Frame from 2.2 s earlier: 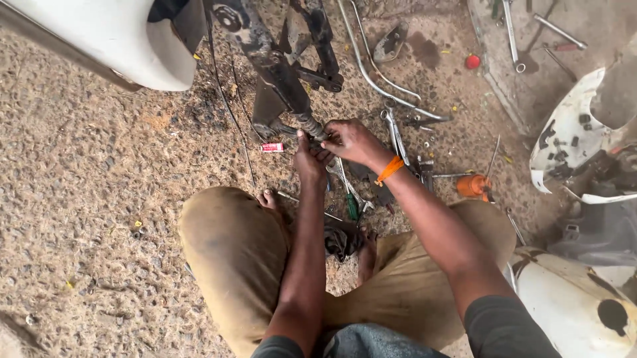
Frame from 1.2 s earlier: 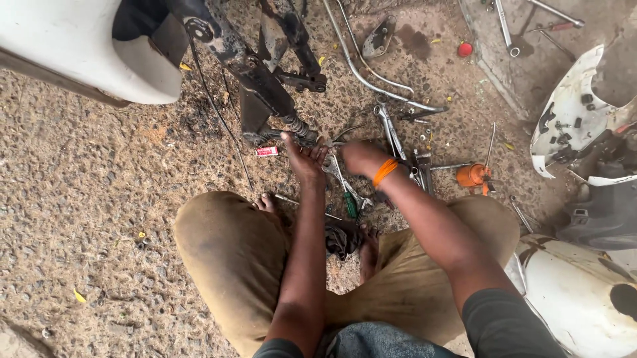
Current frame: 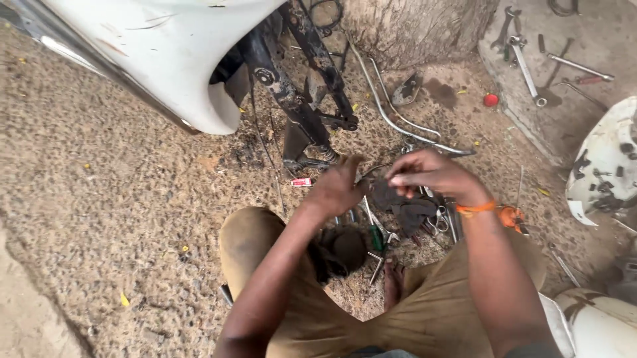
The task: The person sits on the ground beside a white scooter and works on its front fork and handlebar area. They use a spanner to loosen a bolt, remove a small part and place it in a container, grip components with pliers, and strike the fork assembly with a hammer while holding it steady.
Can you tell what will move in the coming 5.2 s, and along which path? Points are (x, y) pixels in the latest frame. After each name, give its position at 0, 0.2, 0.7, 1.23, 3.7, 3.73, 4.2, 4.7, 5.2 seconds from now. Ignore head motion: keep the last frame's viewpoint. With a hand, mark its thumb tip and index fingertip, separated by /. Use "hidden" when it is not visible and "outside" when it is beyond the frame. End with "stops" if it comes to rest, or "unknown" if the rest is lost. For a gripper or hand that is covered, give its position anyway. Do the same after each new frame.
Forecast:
dark checkered rag: (340, 251) (340, 251) (335, 256) (346, 238) (335, 171) (333, 167) (306, 170) (215, 184) (136, 176)
paintbrush with orange-red handle: hidden hidden hidden hidden (509, 276) (501, 283) (512, 344) (565, 196) (351, 30)
left hand: (371, 181)/(363, 156) (361, 201)/(351, 195) (362, 193)/(354, 176) (367, 165)/(343, 149) (316, 128)/(316, 115) (311, 127)/(311, 114) (280, 139)/(277, 117) (283, 140)/(280, 117) (279, 134)/(275, 113)
right hand: (392, 185)/(385, 183) (366, 217)/(364, 214) (339, 227)/(343, 217) (394, 189)/(398, 151) (496, 288)/(514, 285) (497, 294)/(508, 291) (538, 342)/(534, 353) (579, 231)/(579, 226) (378, 44)/(385, 29)

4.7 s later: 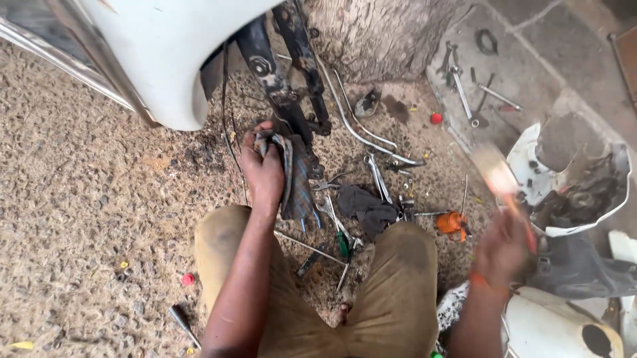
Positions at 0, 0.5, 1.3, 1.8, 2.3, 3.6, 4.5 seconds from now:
dark checkered rag: (294, 177) (292, 168) (280, 169) (289, 159) (372, 219) (398, 178) (406, 233)
paintbrush with orange-red handle: (508, 196) (356, 48) (543, 228) (472, 320) stops
left hand: (272, 148)/(269, 125) (266, 142)/(263, 122) (256, 137)/(255, 118) (259, 125)/(273, 118) (357, 178)/(369, 175) (392, 234)/(392, 207) (414, 225)/(418, 216)
right hand: (516, 224)/(516, 220) (365, 62)/(371, 50) (557, 239)/(558, 239) (516, 357)/outside (392, 210)/(385, 208) (429, 161)/(429, 158) (445, 192)/(427, 180)

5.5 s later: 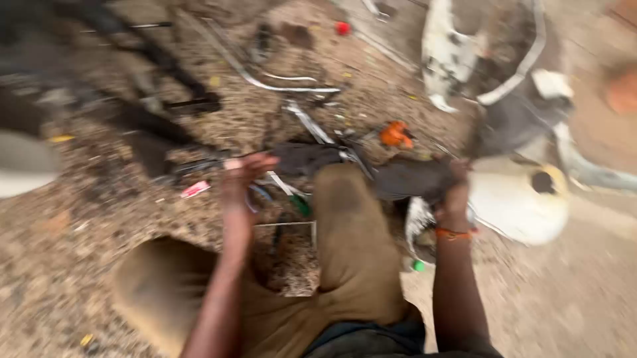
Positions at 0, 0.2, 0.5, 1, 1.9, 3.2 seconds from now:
dark checkered rag: (413, 179) (401, 199) (384, 222) (374, 211) (356, 192) (340, 172)
left hand: (233, 163)/(263, 159) (220, 157)/(246, 156) (214, 159)/(232, 158) (229, 162)/(226, 158) (239, 173)/(226, 161) (262, 217)/(261, 215)
right hand: (462, 167)/(437, 161) (425, 185)/(425, 179) (397, 195)/(394, 205) (349, 252)/(350, 249) (368, 187)/(372, 186) (255, 244)/(252, 230)

